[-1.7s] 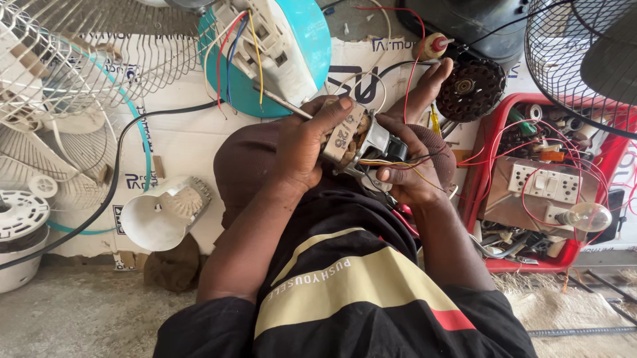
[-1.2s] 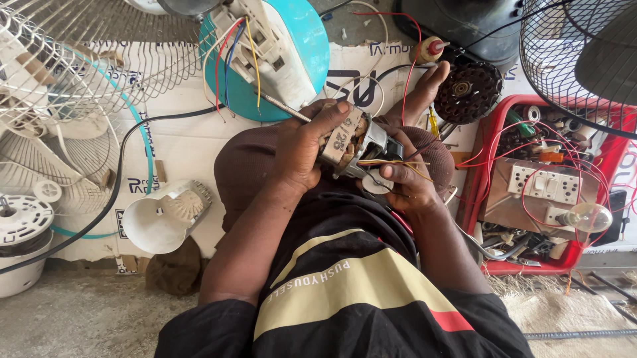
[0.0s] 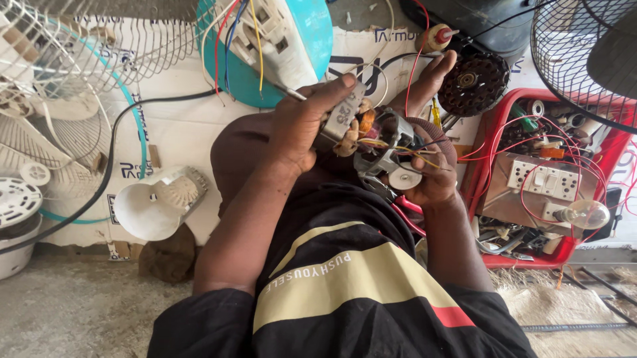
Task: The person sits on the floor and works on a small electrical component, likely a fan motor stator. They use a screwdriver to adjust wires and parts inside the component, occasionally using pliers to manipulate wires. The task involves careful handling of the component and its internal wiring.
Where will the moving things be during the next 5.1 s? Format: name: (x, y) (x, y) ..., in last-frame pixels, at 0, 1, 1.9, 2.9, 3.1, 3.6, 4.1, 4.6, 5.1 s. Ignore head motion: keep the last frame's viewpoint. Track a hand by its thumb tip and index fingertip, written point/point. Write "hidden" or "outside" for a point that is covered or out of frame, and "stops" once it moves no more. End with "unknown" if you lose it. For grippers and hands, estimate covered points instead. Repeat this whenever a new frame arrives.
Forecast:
fan motor stator with copper windings: (344, 119) (346, 114) (340, 114) (304, 95) (278, 100) (283, 123) (285, 126) (287, 134) (294, 135)
rotor with shaft and metal gearbox housing: (388, 147) (391, 135) (400, 138) (441, 147) (455, 127) (398, 39) (385, 52) (335, 42) (335, 42)
left hand: (347, 85)/(353, 93) (348, 74)/(357, 89) (343, 74)/(356, 94) (289, 59)/(309, 67) (241, 63)/(278, 63) (251, 75)/(308, 105) (256, 79)/(303, 97) (275, 84)/(319, 96) (283, 87)/(312, 120)
right hand: (419, 161)/(393, 124) (420, 149)/(391, 119) (424, 165)/(420, 117) (469, 170)/(460, 135) (482, 148)/(477, 115) (378, 55)/(406, 39) (380, 64)/(398, 36) (306, 123)/(280, 103) (306, 126)/(288, 114)

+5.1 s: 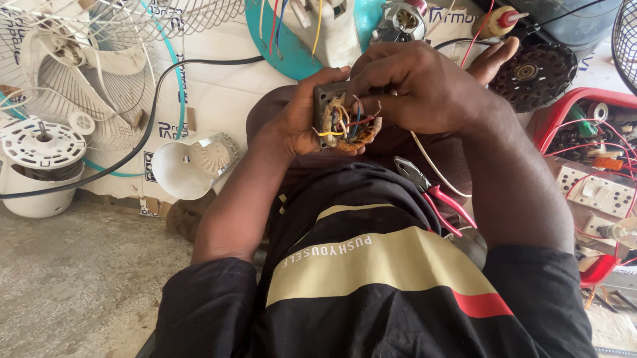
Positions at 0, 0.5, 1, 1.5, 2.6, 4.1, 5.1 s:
fan motor stator with copper windings: (344, 117) (347, 119) (348, 124) (307, 145) (307, 140) stops
left hand: (341, 68)/(363, 107) (344, 69)/(372, 104) (334, 74)/(372, 114) (269, 107)/(323, 145) (278, 122)/(307, 152) (304, 151)/(289, 144) (287, 136)/(280, 138)
right hand: (362, 109)/(346, 94) (363, 104)/(357, 93) (357, 97)/(353, 94) (319, 118)/(315, 122) (315, 116)/(313, 116) (320, 111)/(318, 111) (313, 114)/(311, 113)

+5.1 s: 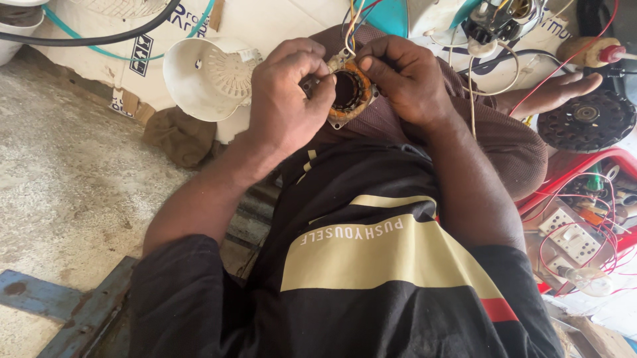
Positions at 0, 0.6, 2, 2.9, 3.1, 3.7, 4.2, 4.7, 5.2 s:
fan motor stator with copper windings: (346, 91) (342, 89) (272, 113) (252, 116) (247, 117) (216, 113) (231, 96) (255, 118) (263, 112)
left hand: (329, 76)/(320, 75) (325, 61)/(324, 55) (323, 185)/(211, 66) (293, 194)/(188, 66) (285, 196)/(183, 61) (245, 197)/(159, 31) (264, 173)/(166, 30) (310, 183)/(176, 60) (312, 170)/(204, 79)
right hand: (365, 62)/(361, 61) (365, 60)/(361, 60) (337, 106)/(297, 67) (325, 125)/(292, 73) (320, 134)/(290, 80) (319, 159)/(282, 90) (313, 161)/(279, 84) (301, 185)/(268, 74) (294, 171)/(273, 54)

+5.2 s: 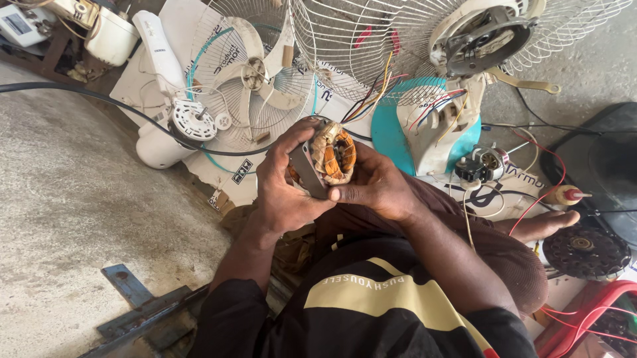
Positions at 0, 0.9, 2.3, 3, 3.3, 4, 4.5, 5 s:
fan motor stator with copper windings: (323, 158) (332, 174) (453, 234) (475, 259) stops
yellow-handled screwdriver: hidden (560, 196) (581, 347) (533, 324) (528, 311) (526, 305) stops
left hand: (344, 189)/(309, 131) (288, 155)/(340, 141) (457, 185)/(472, 229) (495, 229)/(489, 255) (492, 232)/(489, 256) (493, 234)/(488, 257) (493, 234)/(487, 257) (497, 231)/(487, 258)
right hand: (334, 194)/(330, 140) (476, 182)/(470, 180) (568, 334)/(593, 343) (507, 307)/(526, 313) (500, 294)/(519, 297) (504, 288)/(519, 292) (499, 288)/(516, 293) (504, 286)/(517, 290)

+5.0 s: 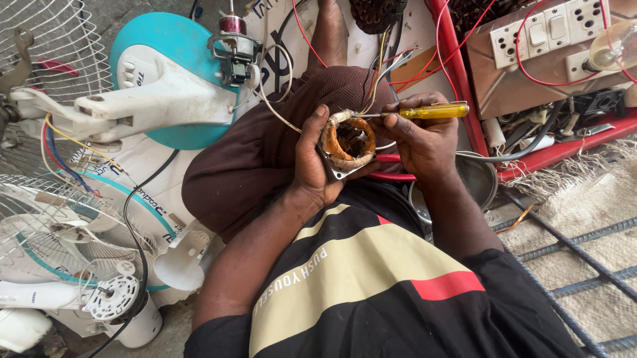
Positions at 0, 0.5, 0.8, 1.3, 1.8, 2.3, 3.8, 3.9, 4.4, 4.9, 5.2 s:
fan motor stator with copper windings: (347, 143) (349, 142) (350, 141) (350, 141) (349, 138) (351, 134) (353, 136) (353, 136) (333, 132) stops
yellow-handled screwdriver: (418, 112) (412, 105) (407, 104) (409, 105) (410, 100) (409, 99) (419, 102) (419, 102) (412, 105) (422, 101) (393, 99)
left hand: (316, 110)/(358, 119) (319, 108)/(355, 115) (321, 108)/(357, 116) (320, 107)/(357, 116) (317, 104)/(357, 113) (316, 100)/(358, 110) (321, 103)/(362, 113) (322, 104)/(361, 112) (297, 93)/(349, 110) (293, 91)/(348, 108) (294, 90)/(352, 105)
right hand: (395, 117)/(408, 102) (393, 110)/(404, 95) (393, 110)/(400, 93) (393, 112)/(403, 96) (393, 108)/(402, 92) (393, 105)/(405, 89) (400, 104)/(412, 92) (400, 105)/(412, 92) (395, 108)/(406, 93) (407, 110)/(418, 91) (371, 111)/(385, 93)

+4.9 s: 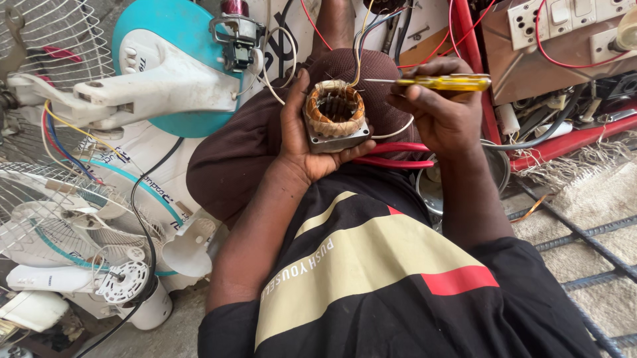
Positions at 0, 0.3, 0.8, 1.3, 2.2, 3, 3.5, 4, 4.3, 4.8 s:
fan motor stator with copper windings: (335, 113) (336, 112) (338, 113) (340, 114) (339, 116) (328, 114) (337, 124) (335, 129) (333, 126) (329, 128)
yellow-handled screwdriver: (433, 83) (401, 81) (394, 74) (384, 47) (383, 43) (449, 64) (434, 57) (428, 75) (433, 80) (390, 118)
left hand: (295, 74)/(353, 91) (295, 72)/(358, 88) (298, 74)/(357, 90) (301, 74)/(358, 88) (301, 74)/(358, 89) (289, 72)/(350, 101) (294, 82)/(351, 100) (329, 115)/(331, 94) (328, 126)/(321, 89) (337, 149)/(321, 90)
right hand: (416, 92)/(428, 71) (377, 94)/(392, 74) (372, 88)/(385, 67) (370, 71)/(371, 44) (372, 68)/(371, 46) (448, 63)/(442, 51) (486, 73)/(440, 38) (449, 70)/(434, 56) (441, 83)/(428, 61) (379, 130)/(365, 133)

